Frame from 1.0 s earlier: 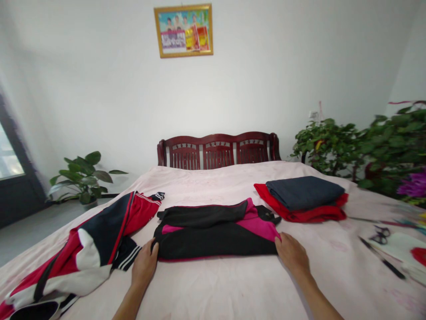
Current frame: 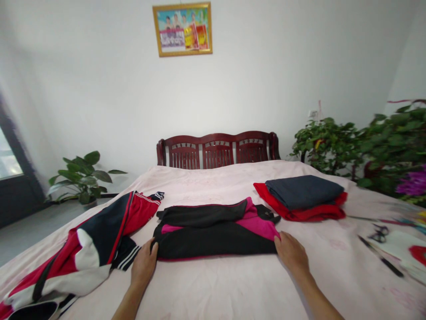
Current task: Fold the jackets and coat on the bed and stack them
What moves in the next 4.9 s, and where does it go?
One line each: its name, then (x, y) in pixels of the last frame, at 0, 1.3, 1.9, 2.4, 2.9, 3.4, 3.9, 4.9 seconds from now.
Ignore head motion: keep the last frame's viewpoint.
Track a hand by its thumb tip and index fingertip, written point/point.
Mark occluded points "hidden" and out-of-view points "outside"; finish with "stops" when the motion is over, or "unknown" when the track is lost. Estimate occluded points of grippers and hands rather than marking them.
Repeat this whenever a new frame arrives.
left hand: (156, 243)/(155, 238) (155, 243)/(155, 239) (156, 241)/(154, 231) (178, 236)/(178, 229) (172, 232)/(174, 232) (169, 234)/(168, 227) (168, 234)/(167, 226) (169, 234)/(172, 230)
right hand: (278, 236)/(278, 240) (278, 236)/(278, 241) (277, 238)/(272, 229) (252, 230)/(256, 236) (251, 225)/(254, 229) (257, 227)/(258, 232) stops

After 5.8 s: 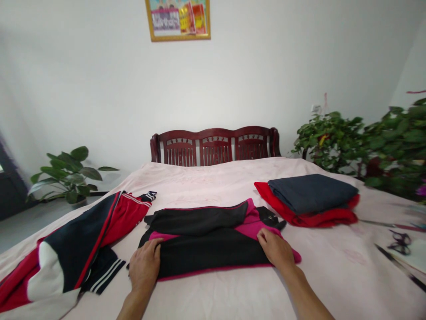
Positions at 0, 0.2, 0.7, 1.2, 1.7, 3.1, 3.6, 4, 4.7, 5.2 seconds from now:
left hand: (157, 245)/(162, 239) (157, 244)/(161, 240) (157, 244)/(161, 239) (157, 244)/(162, 240) (157, 245)/(161, 240) (157, 244)/(161, 240) (157, 244)/(162, 240) (157, 244)/(162, 240) (218, 228)/(217, 216) (236, 233)/(231, 221)
right hand: (261, 233)/(260, 239) (261, 233)/(261, 239) (261, 233)/(261, 239) (261, 233)/(261, 239) (261, 233)/(261, 239) (261, 232)/(260, 238) (261, 232)/(261, 238) (262, 232)/(260, 237) (278, 224)/(278, 232) (267, 222)/(263, 218)

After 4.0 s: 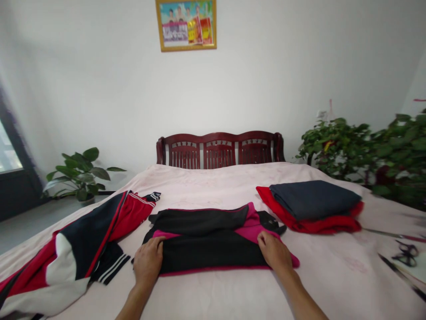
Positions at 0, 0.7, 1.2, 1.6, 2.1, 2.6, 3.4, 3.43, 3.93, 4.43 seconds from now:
black and magenta jacket: (212, 240) (218, 240) (212, 239) (198, 238) (192, 239) (195, 239) (196, 237) (196, 238) (192, 239) (196, 238)
left hand: (160, 241)/(164, 238) (218, 229)/(218, 218) (235, 235)/(231, 224) (206, 213)/(210, 213) (181, 230)/(182, 224) (204, 204)/(200, 205) (197, 207)/(196, 204) (199, 207)/(198, 203) (202, 239)/(201, 227) (201, 240)/(200, 228)
right hand: (261, 235)/(259, 240) (277, 228)/(277, 236) (266, 225)/(262, 221) (224, 204)/(222, 199) (189, 249)/(186, 240) (187, 278)/(183, 254) (186, 272)/(184, 259) (186, 272)/(184, 259) (229, 249)/(223, 243) (245, 256)/(235, 240)

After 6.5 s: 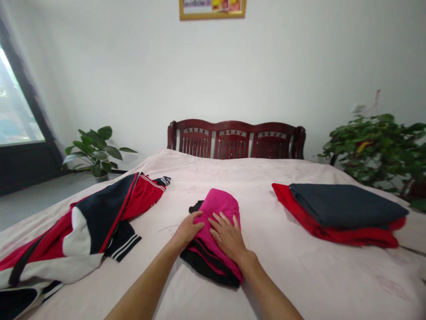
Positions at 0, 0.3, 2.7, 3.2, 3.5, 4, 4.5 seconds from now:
black and magenta jacket: (213, 236) (209, 233) hidden hidden (345, 197) (351, 203) (351, 203)
left hand: (201, 224)/(203, 212) (186, 232)/(196, 219) (184, 238)/(184, 227) (185, 238)/(187, 230) (185, 238)/(187, 229) (188, 240)/(192, 229) (193, 261)/(194, 241)
right hand: (211, 228)/(208, 219) (215, 215)/(217, 203) unknown

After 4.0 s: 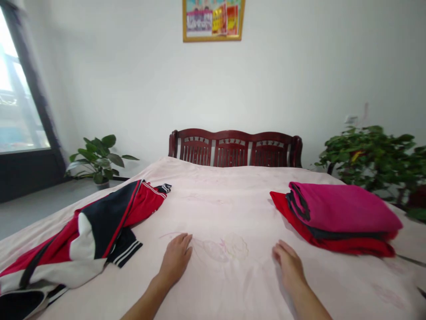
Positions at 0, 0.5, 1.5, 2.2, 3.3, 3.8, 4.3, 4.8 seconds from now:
red, navy and white track jacket: (92, 231) (92, 231) (92, 231) (92, 231) (92, 231) (97, 225) (184, 232) (189, 235)
left hand: (188, 247)/(192, 236) (192, 268)/(194, 248) (187, 269)/(192, 253) (186, 269)/(191, 253) (103, 264)/(120, 237) (104, 211)/(102, 218) (187, 226)/(190, 218) (168, 243)/(168, 229)
right hand: (276, 244)/(280, 239) (250, 259)/(246, 248) (253, 258)/(248, 249) stops

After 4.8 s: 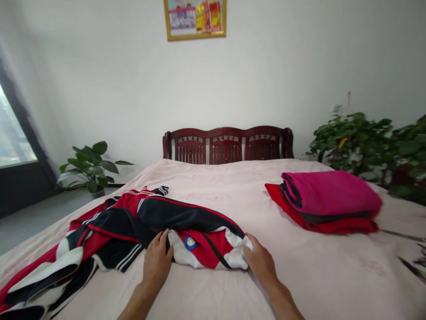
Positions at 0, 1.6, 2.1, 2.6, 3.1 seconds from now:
red, navy and white track jacket: (190, 233) (232, 248) (209, 246) (208, 252) (234, 248)
left hand: (169, 243)/(168, 230) (199, 303)/(225, 268) (153, 274)/(168, 257) (179, 231)/(183, 225) (217, 258)/(237, 256)

